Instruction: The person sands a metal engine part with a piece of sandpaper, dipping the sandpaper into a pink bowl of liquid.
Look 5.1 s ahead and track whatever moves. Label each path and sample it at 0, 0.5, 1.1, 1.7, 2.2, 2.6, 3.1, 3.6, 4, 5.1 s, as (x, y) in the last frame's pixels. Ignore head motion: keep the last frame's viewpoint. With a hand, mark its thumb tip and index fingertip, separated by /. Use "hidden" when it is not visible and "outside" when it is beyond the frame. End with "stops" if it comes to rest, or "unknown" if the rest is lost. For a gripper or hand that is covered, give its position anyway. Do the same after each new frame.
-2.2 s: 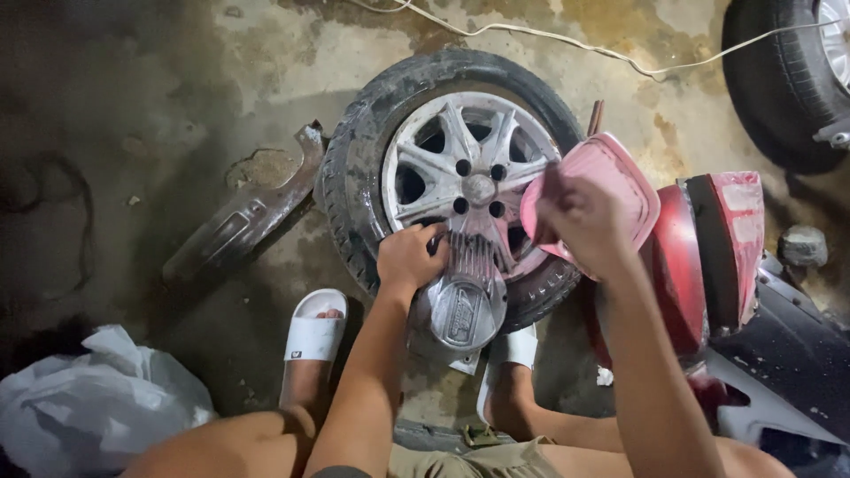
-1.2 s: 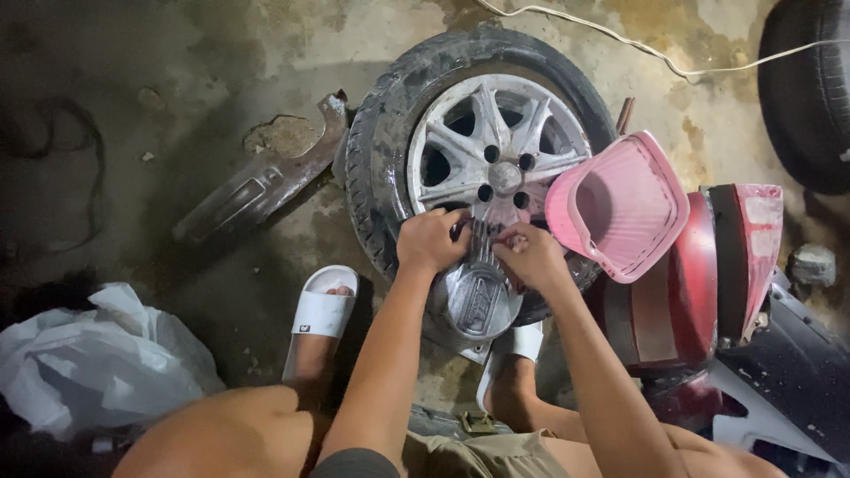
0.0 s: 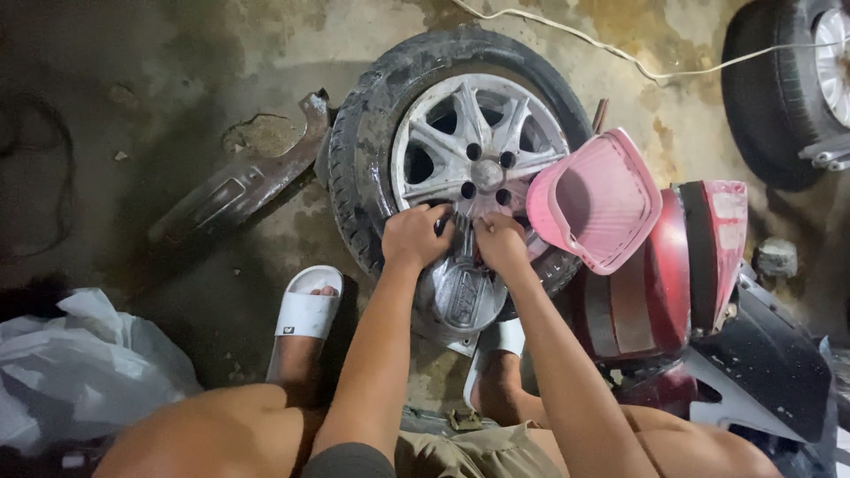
small dark red piece of sandpaper: (483, 239) (483, 247) (487, 259) (487, 252) (487, 258) (490, 260) (492, 267) (567, 221) (585, 230) (619, 180)
right hand: (476, 221)/(481, 226) (475, 244)/(483, 250) (480, 248)/(486, 258) (478, 243)/(486, 255) (473, 253)/(481, 264) (477, 250)/(489, 257) (480, 257)/(491, 266) (552, 194)/(557, 203) (571, 205)/(582, 217) (615, 189)/(618, 172)

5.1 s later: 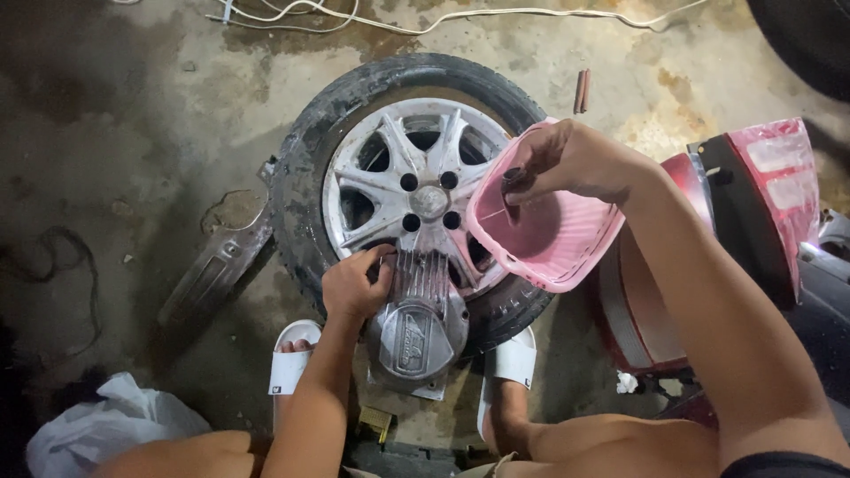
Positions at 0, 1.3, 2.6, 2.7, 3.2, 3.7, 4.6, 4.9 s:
small dark red piece of sandpaper: (511, 195) (423, 263) (430, 248) (433, 251) (422, 247) (425, 248) (419, 235) (421, 216)
right hand: (508, 207)/(510, 186) (431, 285)/(423, 282) (437, 296)/(437, 299) (441, 288)/(438, 291) (429, 292)/(430, 301) (428, 295)/(433, 301) (425, 238)/(406, 234) (435, 247)/(424, 251)

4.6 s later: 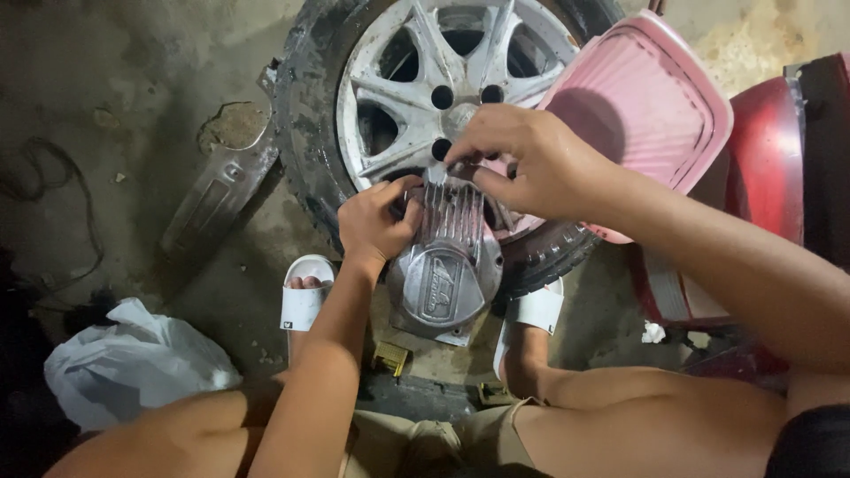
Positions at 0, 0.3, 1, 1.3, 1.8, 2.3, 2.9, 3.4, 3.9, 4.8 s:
small dark red piece of sandpaper: (465, 167) (462, 142) (459, 169) (475, 175) (465, 164) (469, 171) (567, 73) (538, 136) (519, 147) (451, 174)
right hand: (473, 171)/(449, 165) (476, 182)/(463, 187) (482, 213)/(477, 213) (492, 205)/(482, 214) (480, 208)/(485, 215) (475, 211)/(479, 221) (583, 77)/(551, 64) (549, 137)/(539, 140) (537, 148)/(505, 144) (463, 215)/(463, 228)

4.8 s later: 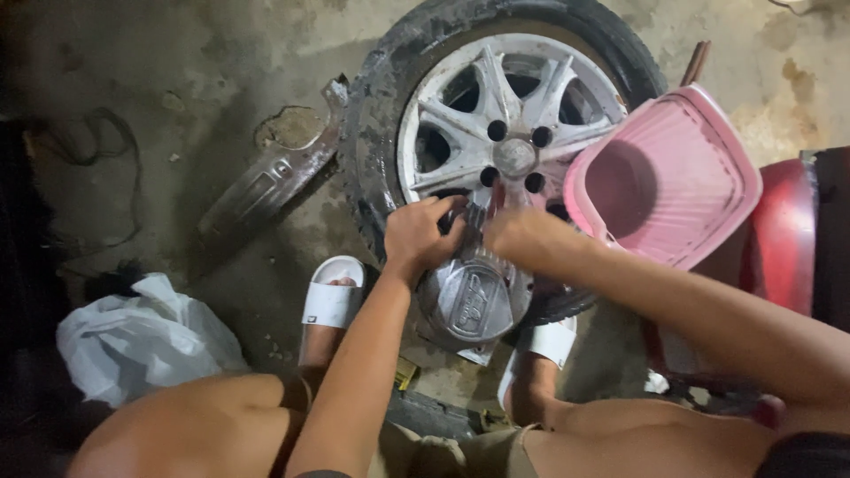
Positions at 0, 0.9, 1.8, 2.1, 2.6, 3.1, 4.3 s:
small dark red piece of sandpaper: (497, 202) (488, 207) (493, 197) (493, 206) (497, 188) hidden (626, 173)
right hand: (503, 241)/(502, 253) (499, 255)/(495, 264) (501, 244)/(496, 253) (502, 251)/(499, 258) (499, 233)/(503, 237) (512, 219)/(489, 212) (630, 179)/(647, 182)

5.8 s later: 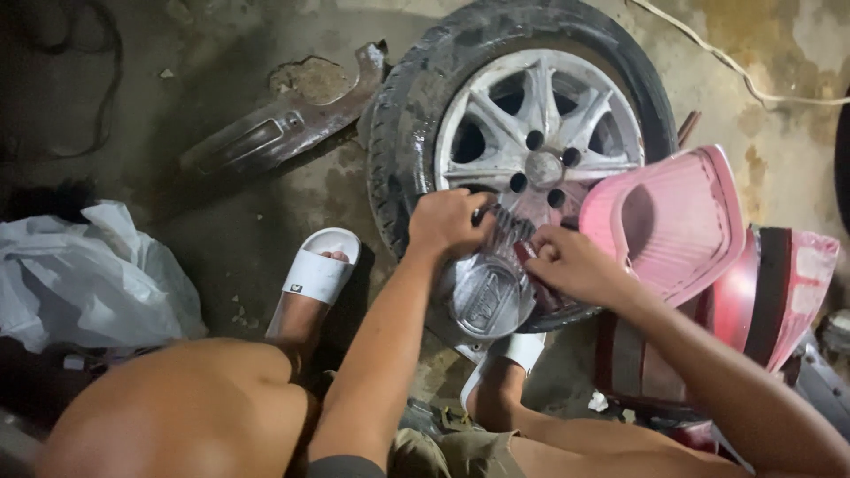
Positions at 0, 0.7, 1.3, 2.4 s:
small dark red piece of sandpaper: (529, 263) (518, 244) (523, 231) (524, 221)
right hand: (529, 268)/(532, 255) (514, 214)/(522, 228) (523, 217)/(531, 213) (502, 215)/(528, 208)

